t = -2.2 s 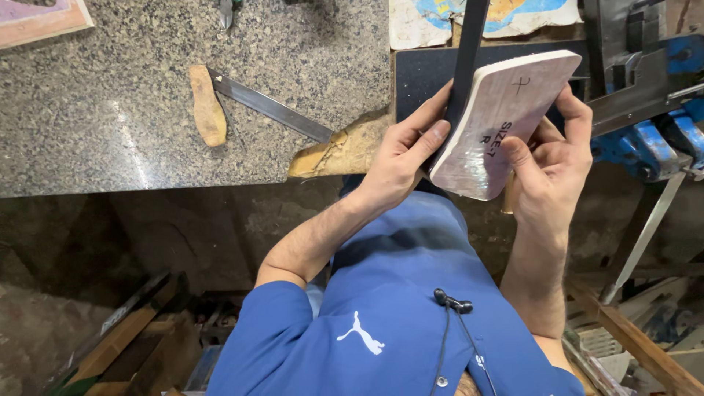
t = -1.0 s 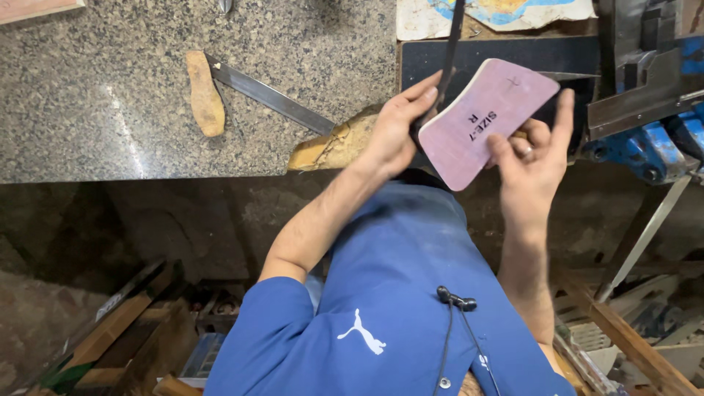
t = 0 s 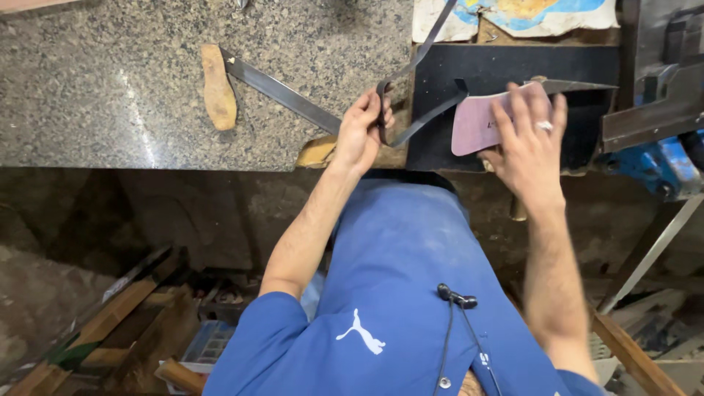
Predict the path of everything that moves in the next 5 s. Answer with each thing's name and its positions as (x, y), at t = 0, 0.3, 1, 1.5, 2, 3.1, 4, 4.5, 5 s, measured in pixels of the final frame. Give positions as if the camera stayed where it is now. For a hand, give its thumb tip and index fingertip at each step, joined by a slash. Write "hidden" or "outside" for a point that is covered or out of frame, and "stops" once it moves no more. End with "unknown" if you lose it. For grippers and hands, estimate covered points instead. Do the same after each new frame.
pink SIZE-7 R template: (497, 120) (510, 129) (470, 183) (468, 189) (451, 129) (485, 145) stops
bent steel strip: (385, 90) (373, 82) (450, 145) (452, 157) (526, 165) outside (665, 23) (649, 21) hidden
steel lever of the blue bending machine: (653, 252) (653, 252) (653, 252) (653, 252) (653, 252) (653, 252) (592, 279) (592, 266) (592, 263)
left hand: (380, 84)/(394, 78) (367, 86)/(378, 77) (431, 152)/(443, 147) (439, 183)/(453, 158) (486, 183)/(507, 167) (648, 163)/outside (608, 21)/(658, 16) (605, 22)/(650, 16) unknown
right hand: (493, 151)/(501, 103) (497, 165)/(511, 110) (473, 202)/(468, 178) (475, 202)/(474, 186) (444, 157)/(454, 130) outside (610, 309)/(623, 319) (604, 289)/(617, 292) (609, 286)/(619, 293)

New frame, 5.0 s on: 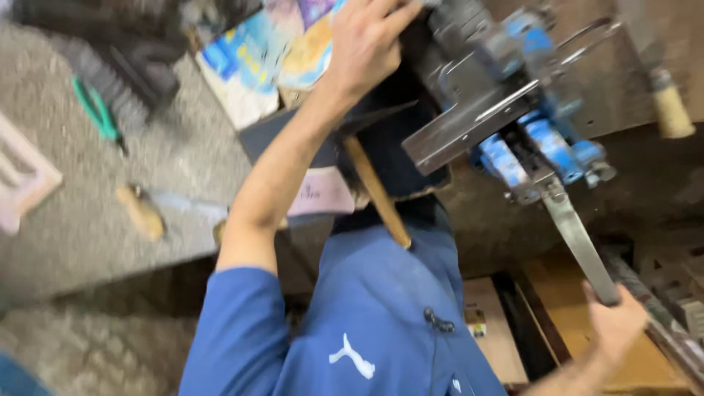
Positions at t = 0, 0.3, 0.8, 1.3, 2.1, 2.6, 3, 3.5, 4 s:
pink SIZE-7 R template: (317, 191) (317, 191) (317, 191) (317, 191) (302, 190) (265, 234) (254, 250) (266, 277) (288, 268)
bent steel strip: hidden hidden hidden (329, 152) (240, 183) (217, 191) (225, 225) (244, 253) (255, 245)
steel lever of the blue bending machine: (580, 244) (586, 244) (589, 236) (504, 272) outside stops
right hand: (598, 274)/(618, 278) (589, 271)/(611, 280) (591, 266)/(632, 259) (383, 226)/(351, 220) (328, 210)/(311, 173) (304, 246)/(262, 228) (289, 253)/(248, 248) (312, 275)/(277, 268) (352, 263)/(356, 232)

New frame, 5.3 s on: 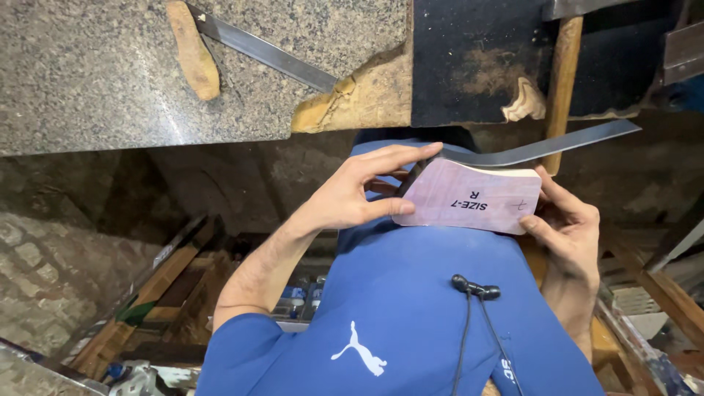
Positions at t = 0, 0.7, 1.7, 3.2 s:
pink SIZE-7 R template: (468, 198) (488, 186) (466, 61) (466, 61)
bent steel strip: (451, 155) (423, 94) (621, 102) outside
steel lever of the blue bending machine: (682, 245) (682, 245) (682, 245) outside
left hand: (412, 214)/(436, 146) (396, 135)/(404, 115) (538, 108)/(612, 92) outside
right hand: (523, 220)/(540, 170) (548, 160)/(555, 129) (672, 147)/(695, 125) (671, 251)/(684, 254)

